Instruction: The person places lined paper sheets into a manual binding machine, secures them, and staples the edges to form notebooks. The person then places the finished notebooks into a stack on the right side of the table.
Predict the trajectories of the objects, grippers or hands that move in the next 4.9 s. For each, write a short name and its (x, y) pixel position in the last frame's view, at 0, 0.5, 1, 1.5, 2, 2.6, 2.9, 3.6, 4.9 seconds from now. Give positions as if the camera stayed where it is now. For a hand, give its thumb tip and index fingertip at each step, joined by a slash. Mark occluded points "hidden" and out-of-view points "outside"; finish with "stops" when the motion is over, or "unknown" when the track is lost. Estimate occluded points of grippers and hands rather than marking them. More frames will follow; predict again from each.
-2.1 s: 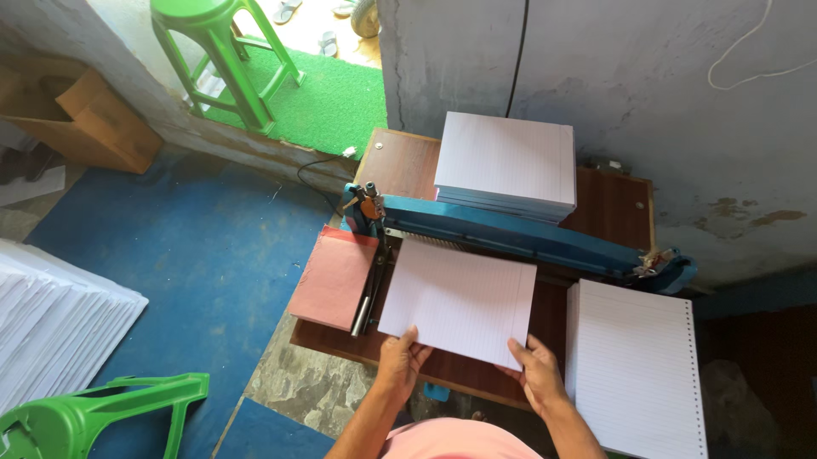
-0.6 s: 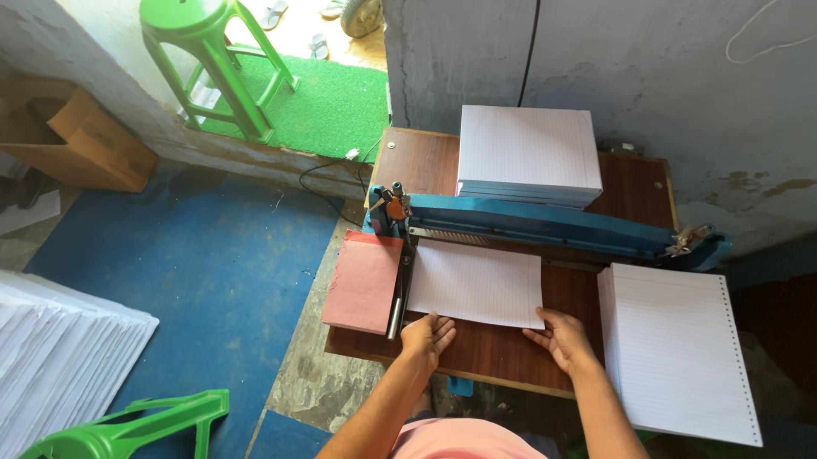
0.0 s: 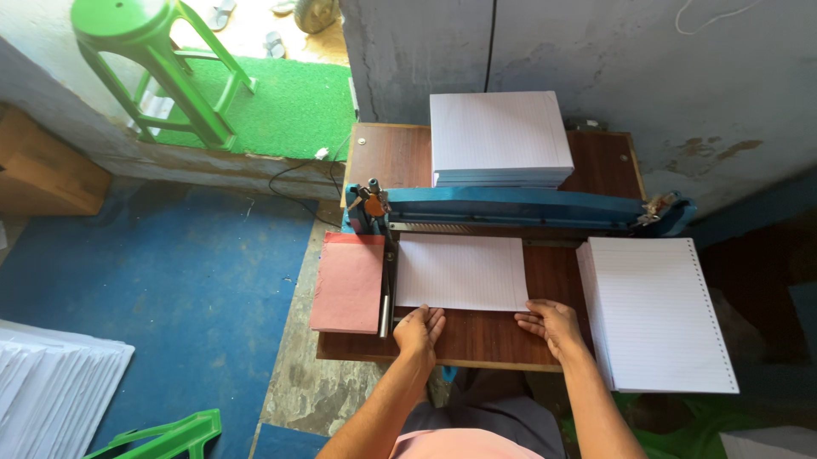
bunch of lined paper sheets: (461, 272) (462, 272) (462, 271) (458, 273) (463, 278) (517, 267) (533, 273) (638, 317) (633, 312)
left hand: (422, 306)/(429, 307) (423, 307)/(430, 307) (423, 306)/(430, 306) (429, 319)/(436, 318) (455, 319)/(466, 293) (484, 287)/(489, 271) (489, 269)/(491, 260) (588, 304)/(576, 307) (613, 307)/(569, 305)
right hand: (532, 302)/(528, 302) (533, 302)/(529, 302) (533, 302)/(528, 302) (524, 301)/(522, 303) (527, 310)/(524, 314) (530, 281)/(539, 253) (562, 284)/(557, 273) (661, 321)/(661, 311) (660, 297)/(672, 289)

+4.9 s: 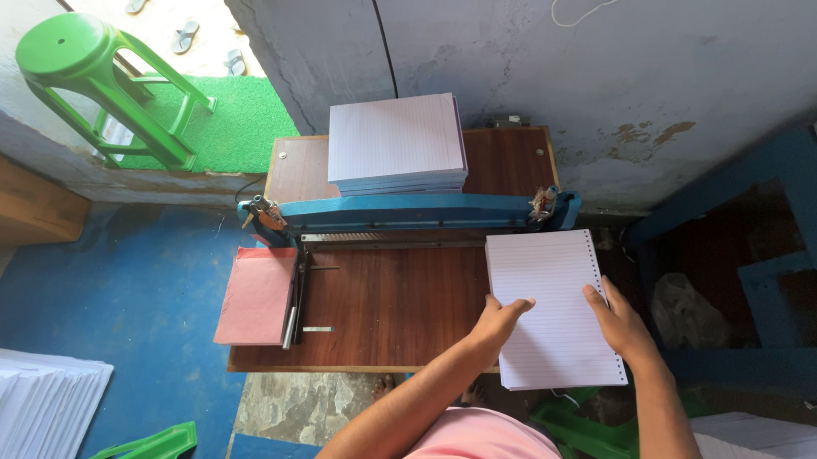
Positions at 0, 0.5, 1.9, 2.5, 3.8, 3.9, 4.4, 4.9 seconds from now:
bunch of lined paper sheets: (554, 307) (554, 308) (528, 308) stops
bunch of lined paper sheets: (396, 136) (396, 136) (400, 136) (398, 134) (400, 130) (400, 128) (402, 130) (391, 227)
left hand: (530, 304)/(500, 303) (509, 288)/(483, 285) (412, 244)/(413, 247) (414, 235)/(422, 236) (383, 161)/(382, 162) (382, 160)/(384, 166) (380, 171)/(385, 179) (358, 270)/(367, 269)
right hand: (585, 290)/(606, 280) (588, 275)/(622, 252) (442, 173)/(440, 164) (444, 167)/(442, 162) (449, 144)/(462, 133) (468, 125)/(484, 133) (477, 155)/(472, 160) (463, 265)/(455, 264)

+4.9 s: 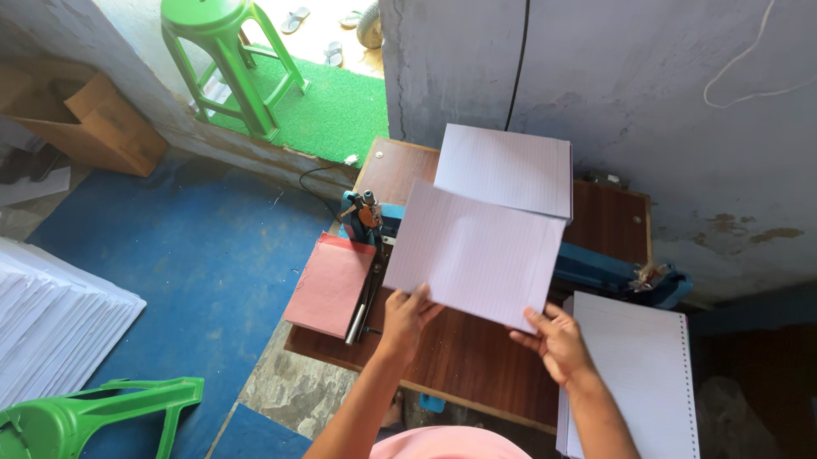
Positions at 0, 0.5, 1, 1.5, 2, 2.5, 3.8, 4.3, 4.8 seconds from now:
bunch of lined paper sheets: (476, 254) (444, 324) (443, 328) (443, 328) (442, 327) (449, 322) (458, 308) stops
left hand: (423, 285)/(430, 285) (406, 352)/(412, 359) (405, 355)/(412, 358) (405, 354)/(412, 359) (405, 353)/(412, 357) (409, 344)/(415, 348) (419, 319)/(426, 325) stops
right hand: (529, 310)/(518, 306) (494, 361)/(496, 372) (501, 303)/(513, 293) (516, 300)/(516, 288) (496, 316)/(497, 307) (509, 319)/(518, 305) (526, 307)/(519, 296) (520, 290)/(528, 299) (526, 289)/(534, 290)

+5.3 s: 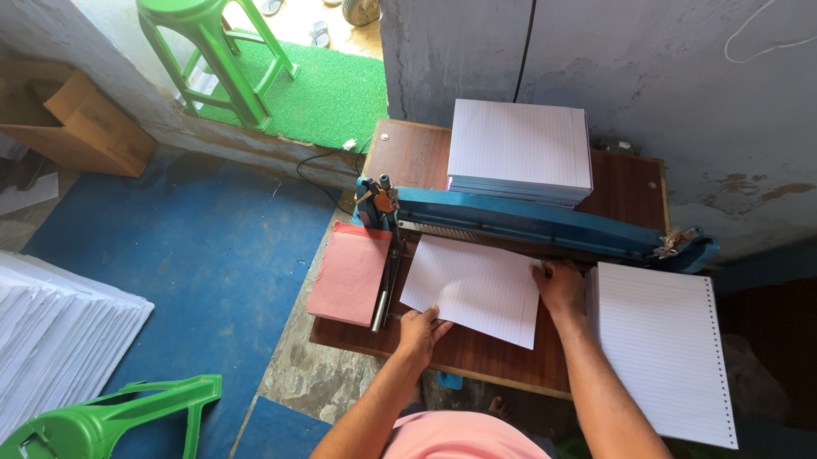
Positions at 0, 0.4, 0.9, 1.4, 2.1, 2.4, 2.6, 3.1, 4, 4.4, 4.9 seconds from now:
right hand: (531, 269)/(542, 273) (537, 267)/(542, 266) (529, 275)/(538, 262) (535, 275)/(539, 262) (535, 270)/(535, 265) (530, 271)/(550, 255) (530, 278)/(535, 282) (533, 290)/(537, 276) (532, 286)/(533, 269) (532, 286)/(534, 268) (541, 269)/(538, 254)

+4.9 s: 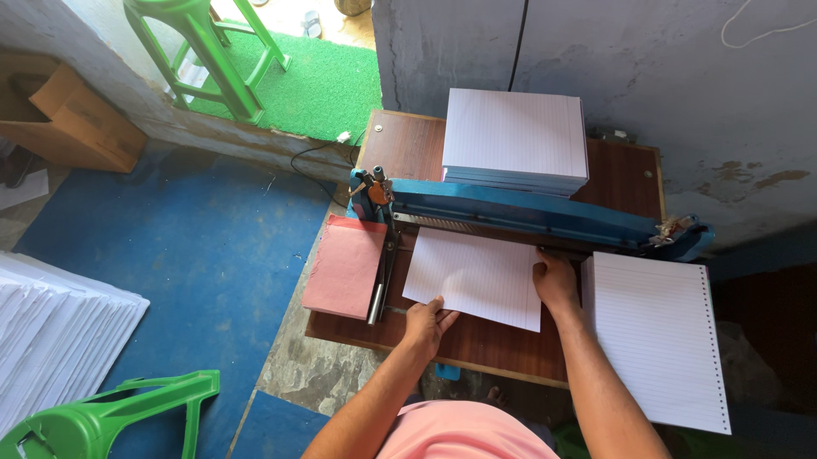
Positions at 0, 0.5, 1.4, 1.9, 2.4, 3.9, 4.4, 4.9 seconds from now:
bunch of lined paper sheets: (474, 278) (469, 273) (458, 266) (457, 267) (461, 271) (459, 273) (453, 278) (451, 283)
left hand: (438, 296)/(447, 299) (434, 293)/(443, 295) (417, 282)/(423, 284) (414, 290)/(421, 292) (416, 297)/(424, 300) (412, 301)/(420, 303) (405, 312)/(411, 313) (448, 338)/(436, 320)
right hand: (537, 259)/(535, 244) (532, 277)/(542, 272) (515, 292)/(514, 294) (521, 292)/(517, 296) (526, 297)/(522, 300) (520, 297)/(517, 298) (516, 310)/(510, 313) (510, 321)/(508, 323)

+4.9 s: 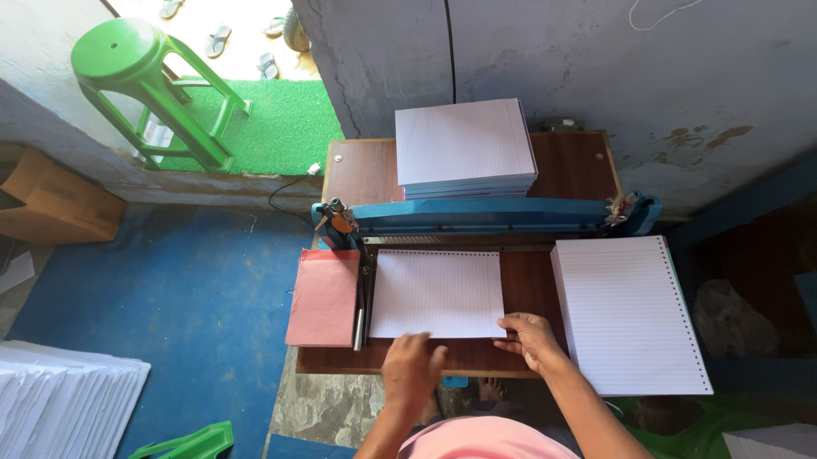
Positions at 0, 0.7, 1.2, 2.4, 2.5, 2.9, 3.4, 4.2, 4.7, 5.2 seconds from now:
bunch of lined paper sheets: (438, 293) (438, 286) (512, 261) (619, 321) stops
left hand: (441, 349)/(427, 333) (445, 306)/(450, 294) (466, 275)/(472, 265) (575, 306)/(565, 303) (573, 305)/(562, 301) (568, 299)/(557, 299) (567, 307)/(541, 283) (541, 289)/(516, 277) (467, 277)/(468, 250) (459, 275)/(461, 259)
right hand: (501, 320)/(500, 322) (511, 297)/(501, 304) (525, 282)/(524, 263) (655, 328)/(660, 328) (651, 327)/(659, 329) (654, 326)/(672, 317) (651, 316)/(674, 311) (640, 257)/(660, 242) (514, 178)/(516, 170) (500, 182)/(500, 173)

